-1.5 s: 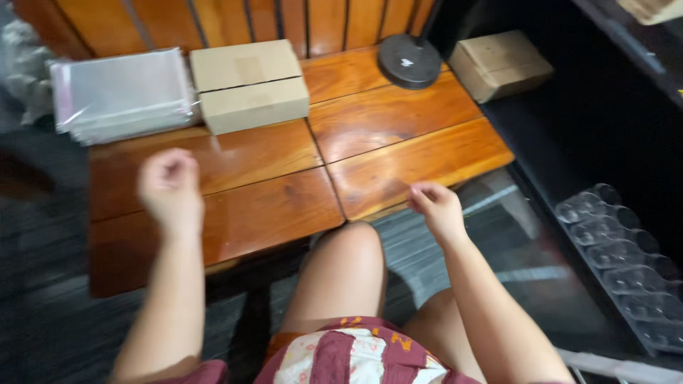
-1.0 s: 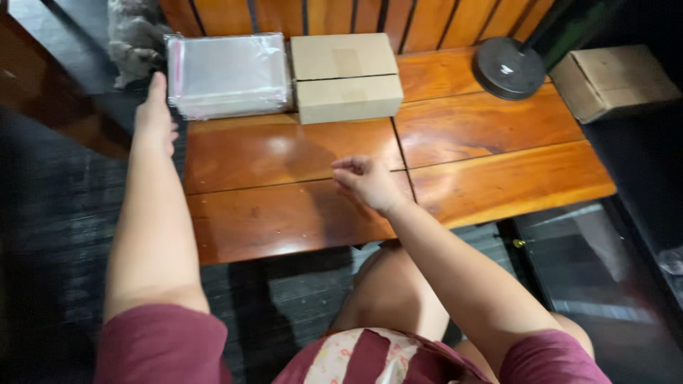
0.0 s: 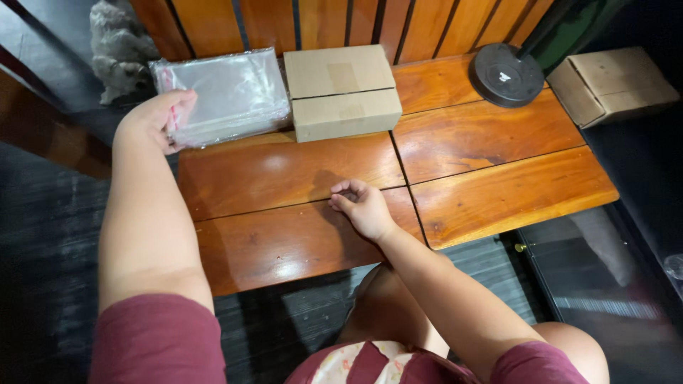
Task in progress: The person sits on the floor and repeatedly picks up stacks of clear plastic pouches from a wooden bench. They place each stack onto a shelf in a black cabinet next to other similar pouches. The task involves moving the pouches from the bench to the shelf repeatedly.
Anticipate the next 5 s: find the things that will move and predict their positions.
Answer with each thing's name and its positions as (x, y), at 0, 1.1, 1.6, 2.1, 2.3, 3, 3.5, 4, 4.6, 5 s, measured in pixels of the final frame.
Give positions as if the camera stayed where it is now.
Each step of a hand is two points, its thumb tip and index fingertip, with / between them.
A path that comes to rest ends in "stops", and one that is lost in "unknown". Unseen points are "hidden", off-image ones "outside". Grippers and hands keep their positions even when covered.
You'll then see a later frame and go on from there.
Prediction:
stack of clear plastic pouches: (222, 99) (244, 214) (284, 236) (413, 210) (481, 185) (559, 166) (571, 166) stops
clear pouch pack with pink strip: (221, 92) (242, 210) (284, 234) (413, 207) (482, 182) (561, 159) (574, 160) stops
left hand: (201, 88)/(183, 107) (203, 229)/(204, 233) (247, 251)/(246, 249) (398, 207)/(373, 185) (467, 175)/(439, 165) (565, 161)/(514, 147) (533, 159)/(484, 140) (442, 216)/(441, 200) (434, 219)/(433, 205) (430, 221)/(431, 213)
right hand: (332, 197)/(332, 191) (315, 176)/(305, 182) (340, 197)/(322, 205) (465, 209)/(450, 207) (540, 195)/(523, 192) (602, 173)/(596, 182) (655, 182)/(644, 189) (546, 282)/(554, 279) (555, 296)/(561, 292) (551, 311)/(558, 306)

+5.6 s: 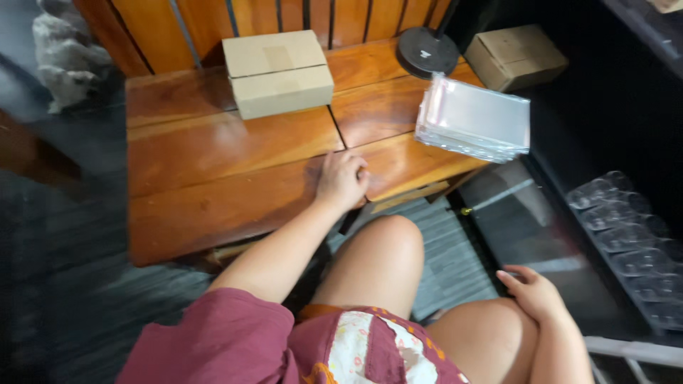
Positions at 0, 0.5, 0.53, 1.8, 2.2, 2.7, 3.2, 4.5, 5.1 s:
clear pouch pack with pink strip: (478, 114) (478, 114) (478, 114) (478, 114) (478, 114) (478, 114) (476, 113) (556, 102) outside
left hand: (362, 173)/(365, 169) (362, 167)/(357, 166) (361, 167)/(358, 165) (365, 170)/(364, 164) (437, 145)/(437, 132) (443, 137)/(444, 118) (436, 125)/(432, 114) (494, 106)/(487, 98) outside
right hand: (500, 274)/(502, 270) (497, 273)/(501, 262) (497, 273)/(500, 263) (494, 224)/(499, 215) (518, 163)/(535, 145) (513, 148)/(522, 136) (518, 145)/(530, 139) (609, 151)/(621, 143) outside

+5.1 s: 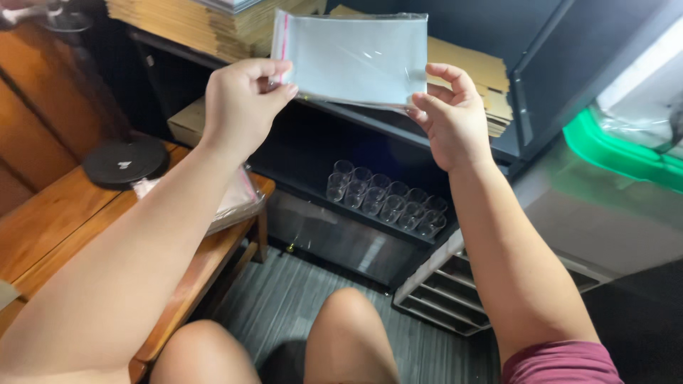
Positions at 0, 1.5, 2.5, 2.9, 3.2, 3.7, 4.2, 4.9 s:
clear pouch pack with pink strip: (350, 60) (412, 69) (403, 77) stops
left hand: (296, 88)/(291, 63) (363, 64)/(360, 55) (339, 99)/(337, 77) (261, 204)/(259, 187) (257, 250)/(258, 245) (269, 267)/(264, 270) (249, 270)/(257, 276) (247, 280)/(263, 286)
right hand: (416, 94)/(430, 71) (453, 91)/(455, 87) (442, 83)/(449, 71) (356, 166)/(357, 155) (307, 226)/(307, 221) (297, 264)/(295, 255) (304, 261)/(309, 274) (312, 263)/(300, 271)

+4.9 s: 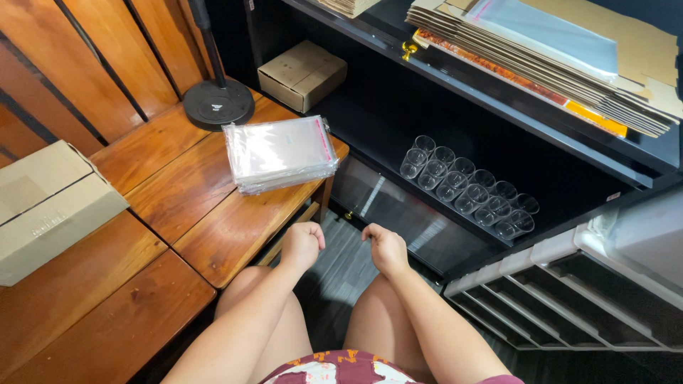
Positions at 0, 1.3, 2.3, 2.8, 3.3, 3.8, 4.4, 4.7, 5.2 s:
clear pouch pack with pink strip and white label: (280, 147) (280, 147) (280, 147) (280, 147) (280, 147) (280, 147) (269, 148) (269, 150) (269, 166)
left hand: (312, 238)/(326, 247) (321, 241)/(330, 245) (322, 246)/(331, 250) (321, 247)/(330, 250) (256, 200)/(264, 198) (230, 178)/(230, 169) (233, 176)/(231, 170) (231, 175)/(230, 170) (235, 188)/(229, 185)
right hand: (375, 235)/(362, 240) (362, 253)/(357, 250) (361, 254)/(357, 251) (361, 254)/(358, 250) (369, 216)/(366, 211) (331, 156)/(333, 152) (329, 157)/(332, 150) (328, 158)/(330, 156) (323, 175)/(331, 171)

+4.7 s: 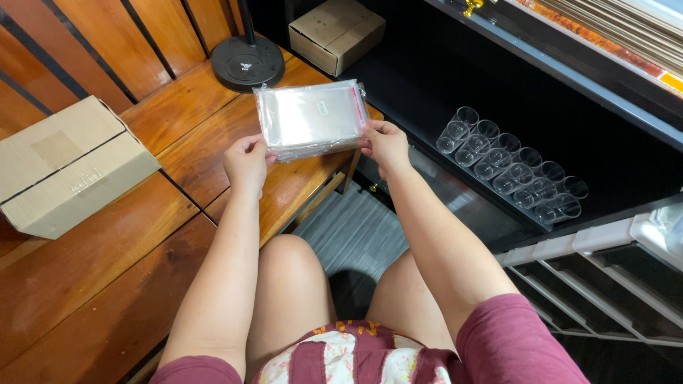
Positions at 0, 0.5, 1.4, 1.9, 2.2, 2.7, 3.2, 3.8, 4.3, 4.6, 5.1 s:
clear pouch pack with pink strip and white label: (312, 115) (311, 132) (325, 131) (399, 53) outside outside outside outside outside outside outside
left hand: (265, 141)/(263, 135) (268, 154)/(261, 151) (277, 158)/(268, 143) (339, 99)/(329, 64) (439, 26)/outside outside outside outside outside outside outside
right hand: (365, 127)/(367, 124) (359, 145)/(366, 142) (376, 155)/(381, 141) (476, 89)/(484, 72) (612, 36)/(629, 8) outside outside outside outside outside outside

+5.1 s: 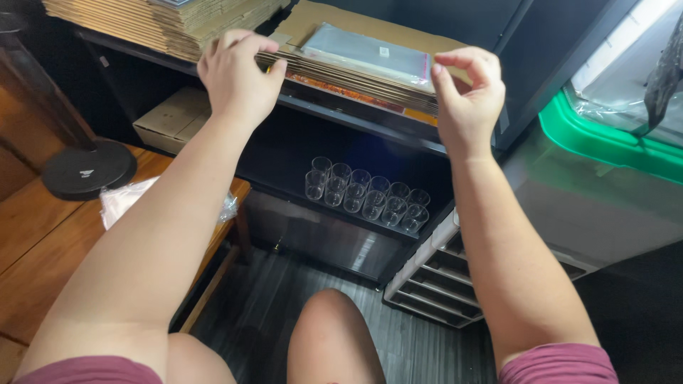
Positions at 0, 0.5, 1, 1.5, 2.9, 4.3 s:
left hand: (282, 61)/(275, 50) (169, 202)/(158, 191) (215, 263)/(216, 258) (248, 287)/(249, 285) (227, 287)/(217, 283) (237, 278)/(237, 285)
right hand: (436, 62)/(439, 61) (309, 160)/(308, 149) (263, 253)/(261, 249) (257, 281)/(257, 279) (252, 287)/(262, 285) (259, 280)/(264, 286)

